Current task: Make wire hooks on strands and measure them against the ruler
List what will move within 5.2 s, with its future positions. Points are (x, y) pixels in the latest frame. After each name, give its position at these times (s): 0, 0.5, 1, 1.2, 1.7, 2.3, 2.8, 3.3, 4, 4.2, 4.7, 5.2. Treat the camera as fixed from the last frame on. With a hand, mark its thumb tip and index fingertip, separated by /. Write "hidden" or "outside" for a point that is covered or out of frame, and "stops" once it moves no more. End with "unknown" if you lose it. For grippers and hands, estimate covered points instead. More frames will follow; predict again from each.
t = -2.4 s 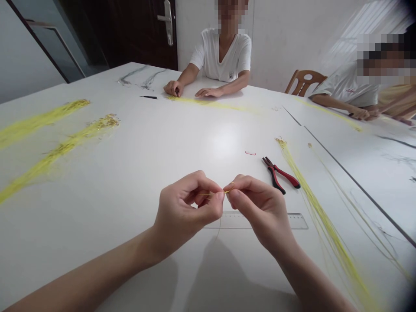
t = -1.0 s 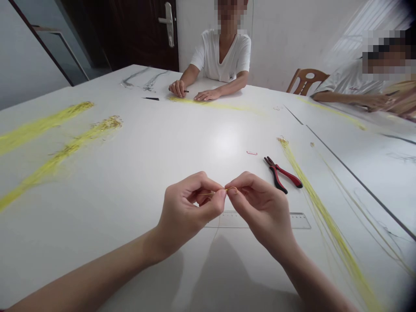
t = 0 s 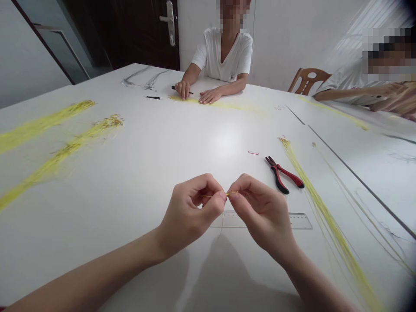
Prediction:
wire hook on yellow strand: (227, 195) (228, 191) (217, 185) (217, 186) (216, 186) (225, 186) (231, 196) (230, 192) (228, 181) (228, 181) (221, 176) (211, 168)
red and black pliers: (281, 172) (281, 172) (281, 172) (281, 172) (281, 172) (281, 172) (281, 172) (281, 172) (281, 172) (278, 168) (268, 166) (241, 180)
left hand: (220, 193)/(218, 209) (225, 193)/(221, 204) (217, 197)/(204, 201) (216, 197)/(205, 201) (217, 198)/(204, 203) (223, 192)/(210, 204) (228, 199)/(220, 215) (225, 194)/(221, 205) (226, 184)/(219, 198) (225, 184)/(216, 199) (218, 180)/(214, 192) (208, 173)/(207, 181)
right hand: (230, 194)/(231, 202) (230, 190)/(230, 196) (212, 223)/(198, 214) (217, 223)/(199, 230) (219, 220)/(204, 228) (230, 219)/(232, 229) (235, 196)/(233, 203) (235, 193)/(234, 204) (255, 168)/(261, 168) (270, 173)/(282, 172) (270, 171)/(275, 169) (242, 189)/(245, 170)

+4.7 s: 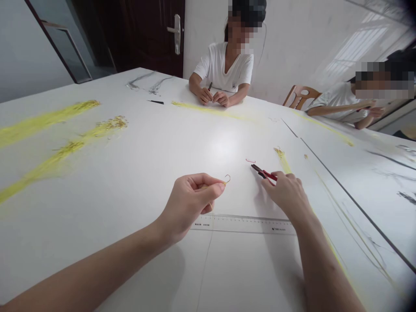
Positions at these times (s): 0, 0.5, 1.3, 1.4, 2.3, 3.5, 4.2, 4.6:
wire hook on yellow strand: (226, 181) (218, 173) (220, 172) (219, 172) (214, 164) (217, 165) (215, 166) (218, 170)
red and black pliers: (265, 174) (244, 185) (242, 187) (242, 186) (237, 186) (239, 184) (236, 184) (248, 170)
left hand: (223, 184)/(219, 196) (215, 178)/(213, 185) (216, 179)/(216, 186) (215, 179)/(216, 187) (203, 198)/(215, 219) (214, 169)/(211, 169) (216, 170)/(211, 182) (217, 175)/(212, 187)
right hand: (267, 179)/(271, 178) (243, 194)/(247, 177) (240, 193)/(245, 180) (241, 193)/(245, 181) (234, 196)/(234, 188) (236, 194)/(234, 186) (236, 195)/(235, 187) (244, 177)/(253, 169)

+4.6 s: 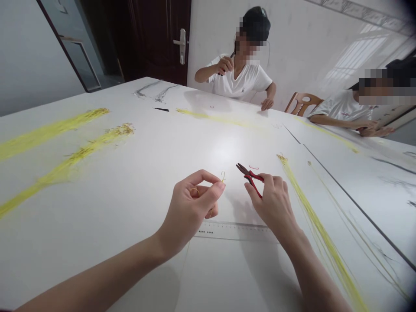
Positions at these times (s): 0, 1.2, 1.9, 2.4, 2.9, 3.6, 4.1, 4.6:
wire hook on yellow strand: (223, 179) (238, 196) (238, 200) (237, 199) (238, 201) (240, 198) (242, 201) (247, 199)
red and black pliers: (251, 178) (266, 183) stops
left hand: (222, 183)/(217, 195) (232, 200)/(233, 209) (233, 203)/(231, 211) (233, 203)/(232, 212) (234, 203)/(231, 211) (235, 199)/(233, 211) (236, 204)/(233, 216) (228, 190)/(233, 202)
right hand: (247, 184)/(256, 176) (243, 201)/(237, 197) (240, 201)/(241, 207) (241, 200)/(240, 206) (241, 201)/(242, 208) (244, 206)/(243, 203) (244, 204)/(247, 208) (250, 201)/(252, 206)

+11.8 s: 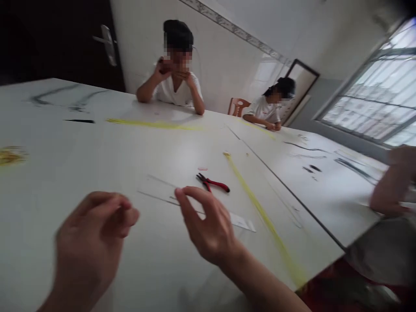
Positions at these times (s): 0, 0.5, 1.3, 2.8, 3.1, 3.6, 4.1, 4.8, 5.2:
wire hook on yellow strand: hidden (128, 204) (142, 218) (130, 236) (127, 239) (126, 245) (127, 245) (125, 247) (125, 248)
clear plastic ruler: (194, 204) (204, 204) (205, 211) (206, 220) (208, 221) (208, 223) (210, 222) stops
left hand: (123, 199)/(117, 208) (126, 211)/(119, 233) (141, 223)/(128, 249) (129, 241)/(118, 264) (129, 243)/(117, 267) (130, 249)/(122, 271) (129, 253)/(125, 268) (128, 251)/(123, 269) (127, 254)/(118, 274)
right hand: (188, 210)/(175, 195) (194, 208)/(173, 200) (197, 210)/(175, 219) (191, 224)/(179, 236) (188, 228)/(181, 237) (186, 230)/(186, 245) (185, 234)/(188, 243) (184, 233)/(188, 242) (184, 234)/(191, 245)

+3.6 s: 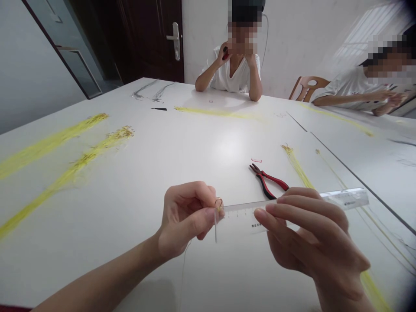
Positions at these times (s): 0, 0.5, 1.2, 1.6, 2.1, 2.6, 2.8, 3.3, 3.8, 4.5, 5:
left hand: (222, 210)/(218, 224) (219, 212)/(221, 223) (220, 211)/(219, 223) (220, 213)/(216, 225) (220, 212)/(218, 225) (218, 212)/(216, 225) (220, 213)/(216, 226) (220, 214)/(215, 226) (220, 216)/(214, 228) stops

